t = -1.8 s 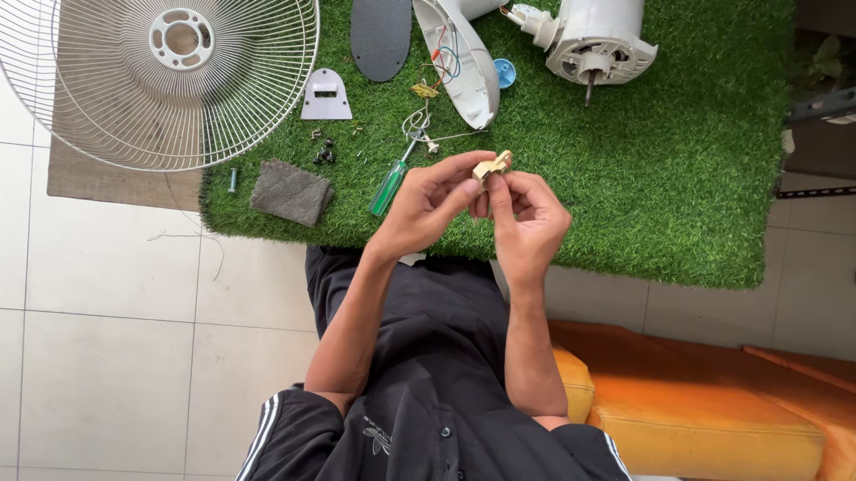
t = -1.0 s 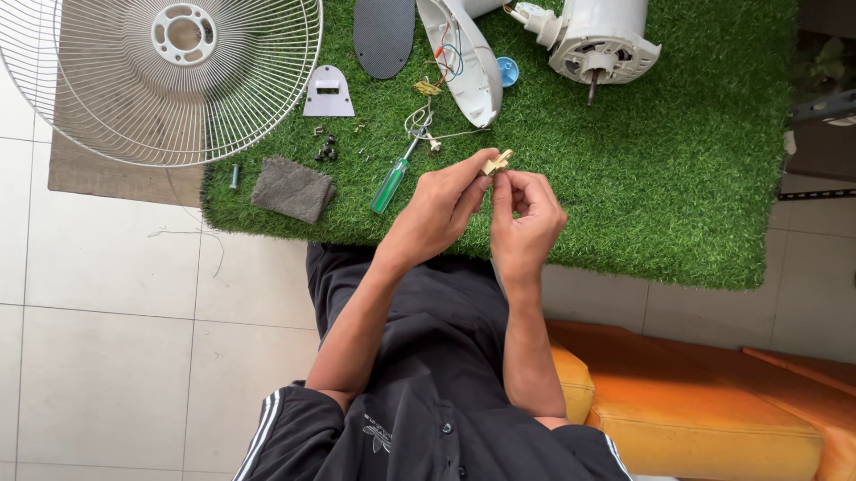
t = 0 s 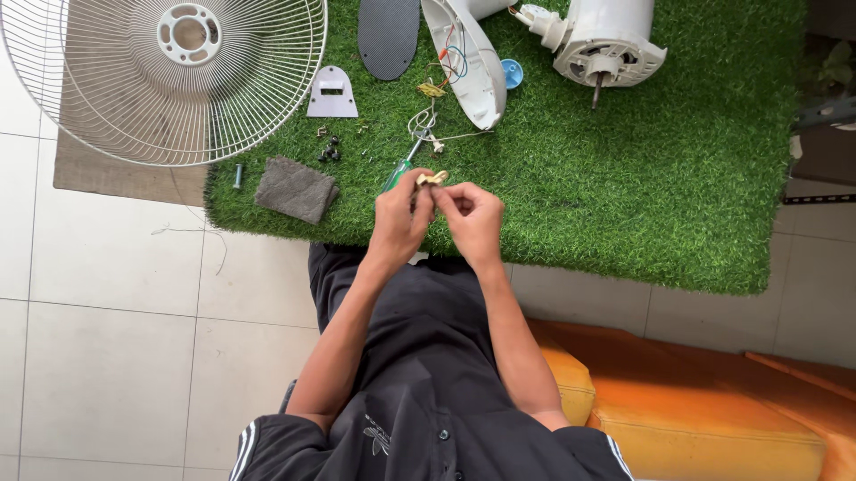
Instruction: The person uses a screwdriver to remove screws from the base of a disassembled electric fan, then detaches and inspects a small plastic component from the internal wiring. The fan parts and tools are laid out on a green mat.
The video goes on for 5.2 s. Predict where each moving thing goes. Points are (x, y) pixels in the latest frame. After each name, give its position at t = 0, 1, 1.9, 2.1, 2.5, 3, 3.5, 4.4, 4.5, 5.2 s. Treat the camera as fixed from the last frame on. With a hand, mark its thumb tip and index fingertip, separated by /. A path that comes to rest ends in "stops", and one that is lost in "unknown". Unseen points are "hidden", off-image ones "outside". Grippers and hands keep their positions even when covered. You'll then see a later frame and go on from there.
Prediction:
cream plastic bracket: (431, 179) (420, 183) (420, 156) (424, 149) (470, 164) (470, 164) (468, 169) (428, 166) stops
blue round knob: (510, 73) (510, 73) (510, 73) (508, 66) (531, 79) (530, 80) (521, 98) (518, 136) stops
white fan stand housing: (468, 56) (468, 56) (468, 56) (468, 56) (468, 56) (466, 35) (468, 52) stops
left hand: (428, 187)/(431, 174) (423, 193)/(429, 176) (422, 163)/(429, 145) (424, 160)/(431, 140) (483, 157)/(474, 127) (501, 88)/(492, 79) (463, 187)/(471, 159) (424, 174)/(426, 152) (424, 173)/(427, 152) (447, 179)/(430, 160)
right hand: (436, 190)/(435, 192) (428, 190)/(432, 188) (498, 94)/(523, 43) (498, 89)/(514, 60) (509, 108)/(534, 69) (513, 106)/(531, 82) (508, 114)/(526, 92) (531, 137)/(525, 117) (531, 137)/(526, 116) (518, 140)/(518, 119)

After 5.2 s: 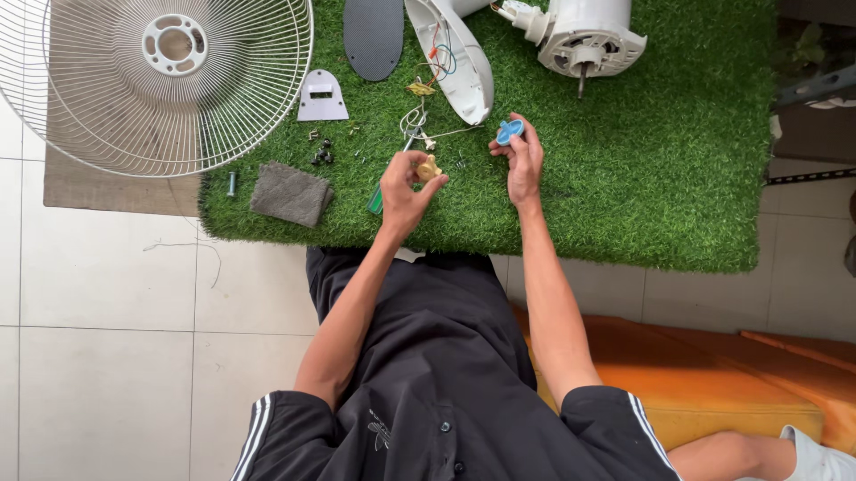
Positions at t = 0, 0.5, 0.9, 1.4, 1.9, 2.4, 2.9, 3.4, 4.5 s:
cream plastic bracket: (428, 170) (407, 157) (388, 161) (400, 136) (391, 139) (388, 151) (435, 150) (441, 155) (428, 144)
blue round knob: (510, 132) (487, 154) (445, 155) (502, 165) (518, 172) (513, 175) (479, 185) (479, 190) (495, 174)
small white plastic pin: (429, 143) (429, 143) (433, 141) (481, 149) (503, 153) (497, 153) (447, 166) (449, 167) hidden
left hand: (444, 176)/(426, 159) (423, 165)/(410, 140) (394, 167)/(383, 145) (412, 138)/(401, 121) (407, 136)/(406, 139) (405, 154)/(392, 127) (439, 167)/(430, 128) (437, 172)/(437, 136) (427, 153)/(428, 128)
right hand: (512, 135)/(511, 115) (476, 153)/(470, 151) (434, 150)/(442, 146) (485, 154)/(486, 148) (502, 162)/(504, 154) (497, 162)/(500, 151) (449, 177)/(458, 159) (446, 176)/(457, 161) (508, 168)/(497, 145)

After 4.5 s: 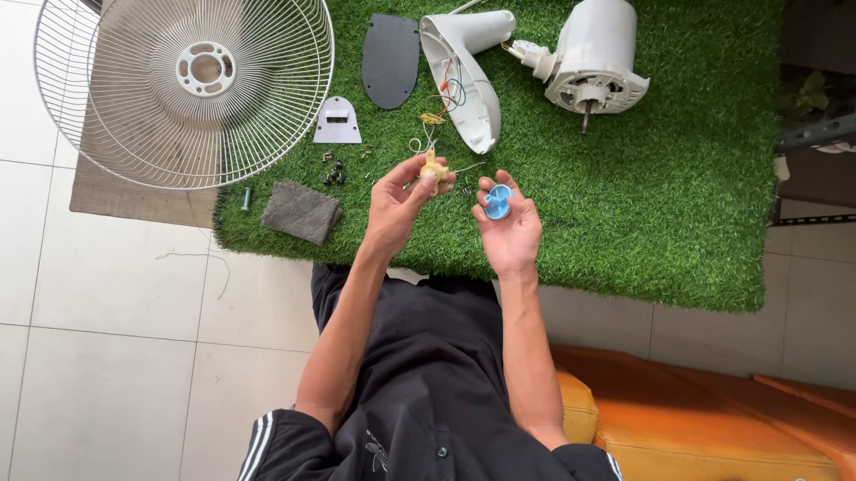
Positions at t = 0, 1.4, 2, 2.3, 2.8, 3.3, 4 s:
cream plastic bracket: (433, 170) (435, 180) (469, 138) (476, 120) (498, 158) (481, 112) (472, 112)
blue round knob: (498, 202) (517, 189) (506, 151) (501, 171) (497, 175) (494, 173) (491, 172)
white fan stand housing: (464, 77) (464, 77) (466, 81) (498, 79) (497, 82) stops
small circuit board with wires: (432, 118) (432, 118) (432, 118) (465, 104) (455, 84) (446, 65) (455, 79)
left hand: (432, 179)/(434, 155) (426, 180)/(435, 162) (465, 139)/(468, 129) (476, 130)/(472, 117) (507, 145)/(498, 132) (480, 108)/(469, 74) (471, 118)/(467, 76)
right hand: (511, 197)/(501, 173) (517, 186)/(519, 160) (489, 141)/(497, 128) (496, 151)/(488, 148) (486, 162)/(481, 165) (480, 161)/(477, 160) (476, 162)/(475, 161)

